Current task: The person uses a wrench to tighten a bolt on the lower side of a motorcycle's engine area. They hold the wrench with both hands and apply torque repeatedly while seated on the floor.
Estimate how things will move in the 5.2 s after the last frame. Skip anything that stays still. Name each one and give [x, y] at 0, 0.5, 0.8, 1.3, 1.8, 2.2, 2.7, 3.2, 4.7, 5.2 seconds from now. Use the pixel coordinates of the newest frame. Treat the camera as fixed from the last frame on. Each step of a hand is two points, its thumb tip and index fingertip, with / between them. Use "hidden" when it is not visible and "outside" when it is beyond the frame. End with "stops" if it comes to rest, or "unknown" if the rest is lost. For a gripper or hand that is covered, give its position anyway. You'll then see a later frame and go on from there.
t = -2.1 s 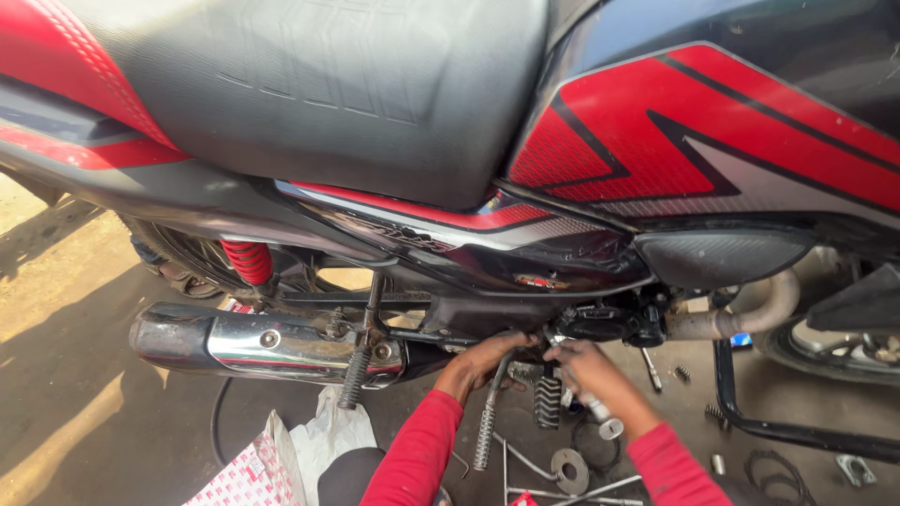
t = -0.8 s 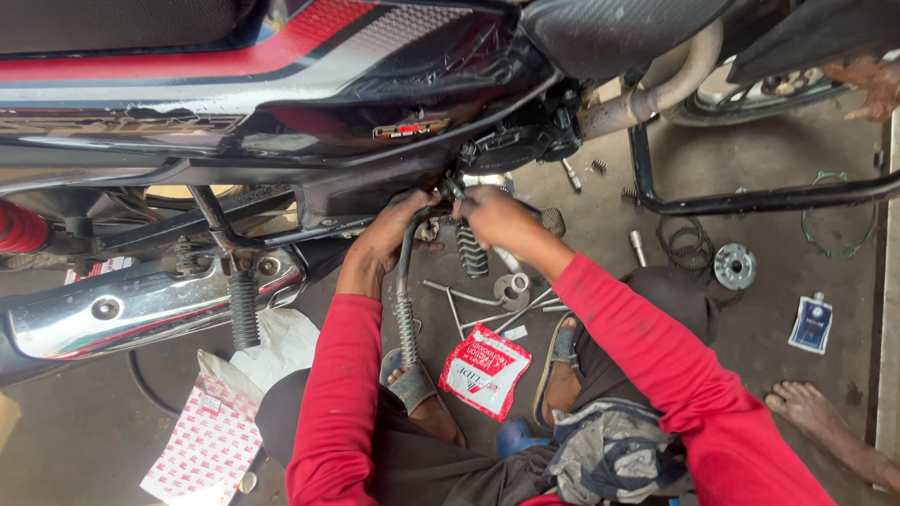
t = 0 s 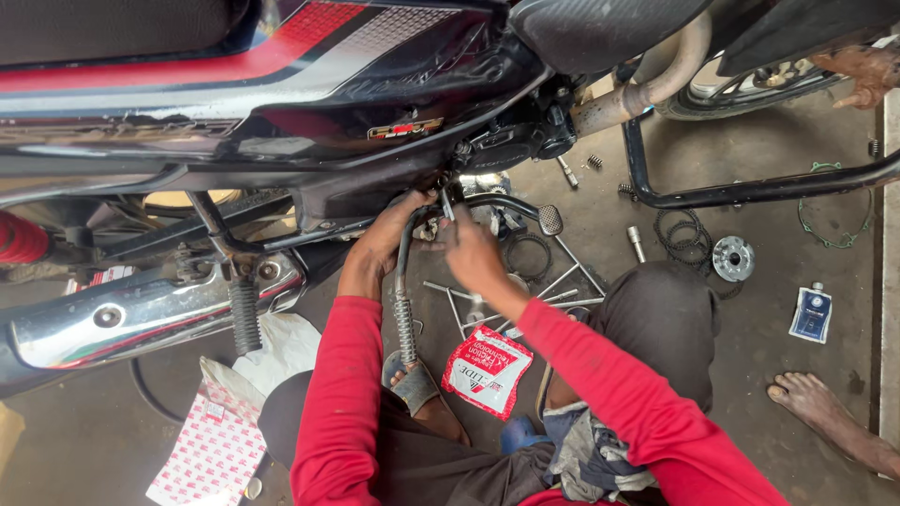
silver combination wrench: [460, 249] [481, 239] [467, 237] [511, 207] [516, 198] [528, 185] [447, 245] [454, 241] [462, 235] [516, 210]
left hand: [422, 190]/[438, 193] [431, 187]/[448, 191] [430, 182]/[446, 181] [444, 183]/[459, 184] [445, 182]/[460, 186] [444, 179]/[457, 185] [428, 186]/[443, 195] [437, 188]/[443, 189] [426, 180]/[445, 183] [427, 239]/[434, 193]
right hand: [447, 220]/[449, 216] [448, 196]/[450, 202] [449, 192]/[455, 188] [467, 184]/[473, 198] [472, 181]/[484, 202] [495, 175]/[486, 188] [440, 230]/[440, 227] [444, 195]/[450, 193] [449, 207]/[449, 219] [485, 194]/[484, 203]

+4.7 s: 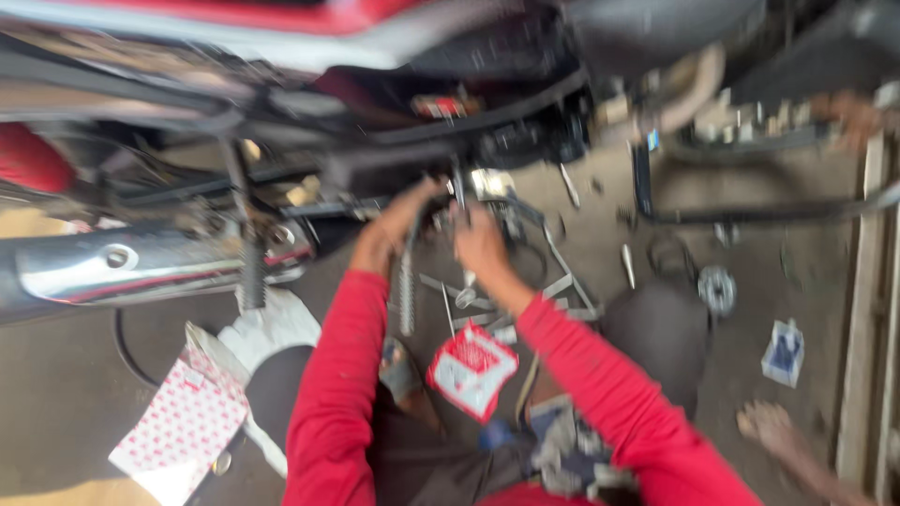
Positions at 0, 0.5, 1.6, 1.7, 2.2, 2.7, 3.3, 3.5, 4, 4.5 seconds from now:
silver combination wrench: [464, 236] [519, 219] [470, 252] [490, 237] [465, 249] [533, 207] [527, 226] [487, 240] [530, 211] [539, 204]
left hand: [437, 179]/[454, 185] [435, 231]/[445, 189] [436, 254]/[432, 201] [434, 258]/[432, 202] [446, 250]/[433, 203] [436, 250]/[433, 204] stops
right hand: [455, 208]/[453, 220] [492, 200]/[489, 208] [462, 225]/[455, 234] [478, 214]/[475, 227] [461, 226]/[456, 232] [500, 195]/[503, 212] [494, 210]/[494, 220] [467, 223]/[462, 234] [494, 200]/[490, 219] [505, 199]/[497, 215]

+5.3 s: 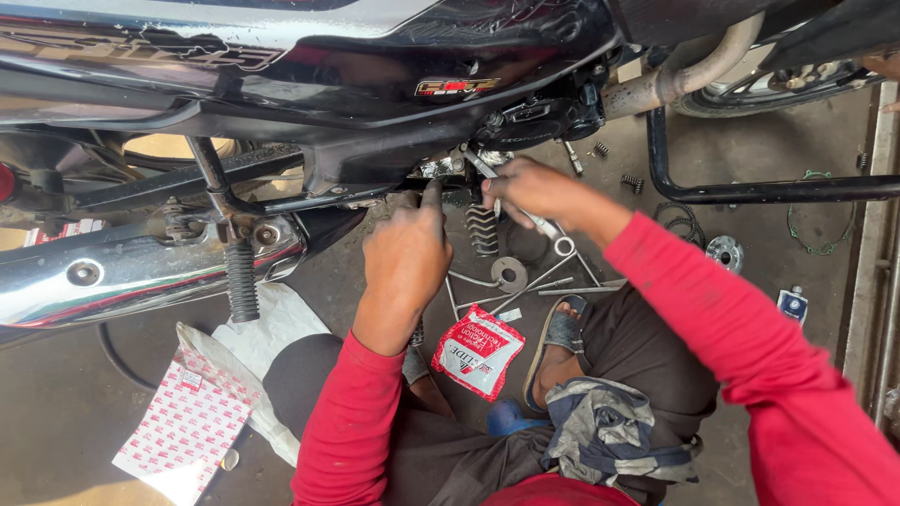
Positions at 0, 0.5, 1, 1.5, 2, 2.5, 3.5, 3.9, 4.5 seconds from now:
silver combination wrench: [516, 202] [465, 223] [536, 185] [541, 192] [486, 218] [451, 228] [484, 225] [487, 219] [450, 232]
right hand: [491, 186]/[497, 208] [454, 196]/[445, 214] [495, 171]/[497, 196] [500, 185]/[494, 196] [463, 199]/[460, 208] [439, 205]/[434, 202] [465, 203]/[456, 202] [459, 189]/[458, 211] [434, 203]/[429, 214]

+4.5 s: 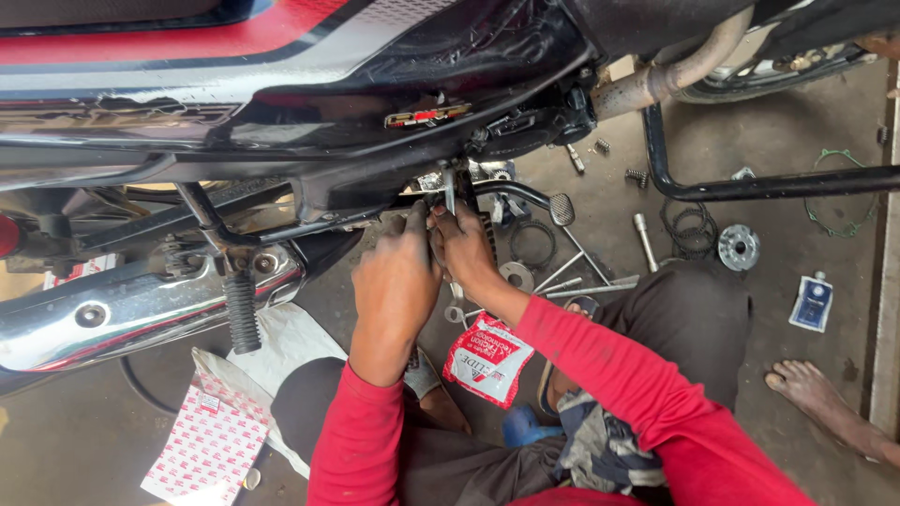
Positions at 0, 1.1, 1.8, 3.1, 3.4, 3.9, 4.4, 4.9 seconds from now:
silver combination wrench: [453, 242] [501, 202] [489, 220] [512, 211] [544, 181] [510, 199] [486, 208] [544, 154]
left hand: [429, 247]/[416, 198] [450, 203]/[426, 163] [463, 222]/[447, 192] [454, 225]/[438, 183] [458, 228]/[451, 223] [493, 176]/[493, 144] [479, 176]/[471, 165] [479, 168]/[473, 153]
right hand: [434, 214]/[430, 225] [472, 179]/[465, 191] [462, 191]/[455, 194] [492, 192]/[485, 200] [507, 169]/[514, 185] [493, 168]/[492, 182] [474, 176]/[471, 188] [507, 138]/[508, 154]

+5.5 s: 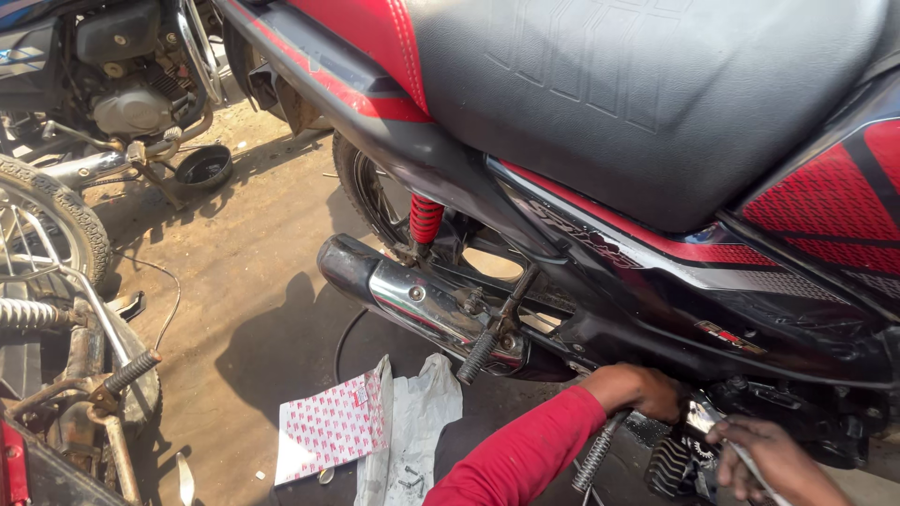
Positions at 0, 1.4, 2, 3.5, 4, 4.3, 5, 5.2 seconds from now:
silver combination wrench: [744, 455] [683, 465] [682, 468] [657, 481] [721, 479] [608, 450] [658, 466] [680, 477]
left hand: [673, 418]/[677, 406] [678, 414]/[680, 400] [674, 415]/[669, 407] [647, 416]/[639, 397] [621, 415]/[621, 401] [615, 412]/[612, 397] [663, 431]/[651, 424] [669, 429]/[660, 417]
right hand: [720, 423]/[713, 437] [673, 418]/[664, 421] [678, 419]/[661, 430] [655, 425]/[643, 423] [686, 434]/[682, 459] [622, 421]/[629, 411] [663, 427]/[653, 431] [679, 428]/[665, 438]

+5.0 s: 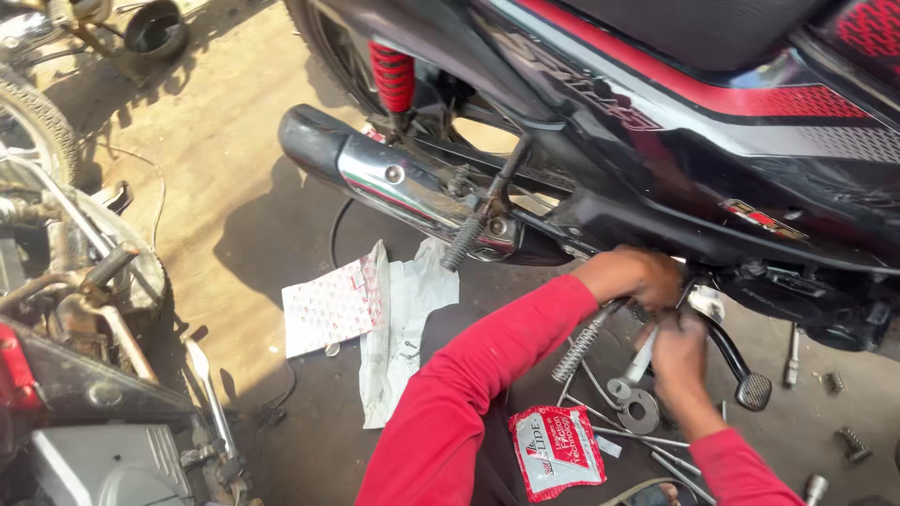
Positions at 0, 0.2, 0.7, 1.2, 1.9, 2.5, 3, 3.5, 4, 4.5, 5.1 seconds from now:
silver combination wrench: [651, 340] [671, 351] [650, 339] [730, 344] [734, 348] [745, 348] [658, 319] [680, 307] [703, 295] [729, 282] [735, 311]
left hand: [661, 309]/[650, 302] [668, 308]/[661, 296] [666, 303]/[658, 294] [659, 290]/[657, 287] [659, 291]/[656, 285] [648, 293]/[645, 284] [688, 282]/[683, 279] [702, 269]/[701, 272] [706, 266]/[712, 267] [693, 270]/[682, 273] [688, 281]/[687, 279]
right hand: [663, 306]/[651, 309] [679, 307]/[662, 315] [662, 300]/[653, 304] [702, 291]/[681, 305] [702, 294]/[687, 312] [724, 312]/[712, 319] [665, 293]/[659, 292] [688, 272]/[682, 279] [687, 271]/[684, 277] [706, 270]/[700, 281] [714, 290]/[710, 306]

